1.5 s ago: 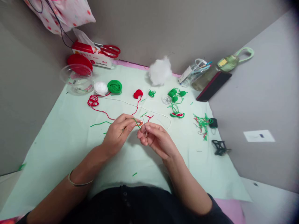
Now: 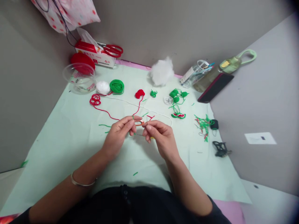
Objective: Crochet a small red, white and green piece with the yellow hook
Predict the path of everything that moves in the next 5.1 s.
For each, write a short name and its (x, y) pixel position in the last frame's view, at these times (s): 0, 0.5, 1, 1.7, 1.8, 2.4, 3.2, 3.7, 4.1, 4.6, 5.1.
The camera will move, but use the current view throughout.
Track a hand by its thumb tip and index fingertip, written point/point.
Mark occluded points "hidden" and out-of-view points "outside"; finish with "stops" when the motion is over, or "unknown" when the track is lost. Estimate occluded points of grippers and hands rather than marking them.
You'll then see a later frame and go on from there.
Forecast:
yellow-handled crochet hook: (149, 137) (151, 135) (152, 135) (152, 135) (152, 135) (152, 134) (150, 132) (149, 131) (152, 134) (151, 136) (149, 137)
left hand: (134, 119)/(140, 119) (140, 127)/(148, 121) (139, 129)/(149, 120) (139, 129)/(148, 120) (138, 129)/(148, 120) (139, 130)/(149, 121) (138, 130)/(148, 120) (138, 130)/(147, 121) (138, 130)/(147, 120) stops
right hand: (146, 126)/(143, 126) (143, 129)/(139, 130) (143, 129)/(139, 129) (144, 129)/(137, 131) (144, 130)/(138, 131) (145, 129)/(138, 129) (146, 131)/(139, 128) (145, 130)/(139, 128) (143, 129)/(137, 131) (144, 129)/(138, 129) (144, 128)/(139, 129)

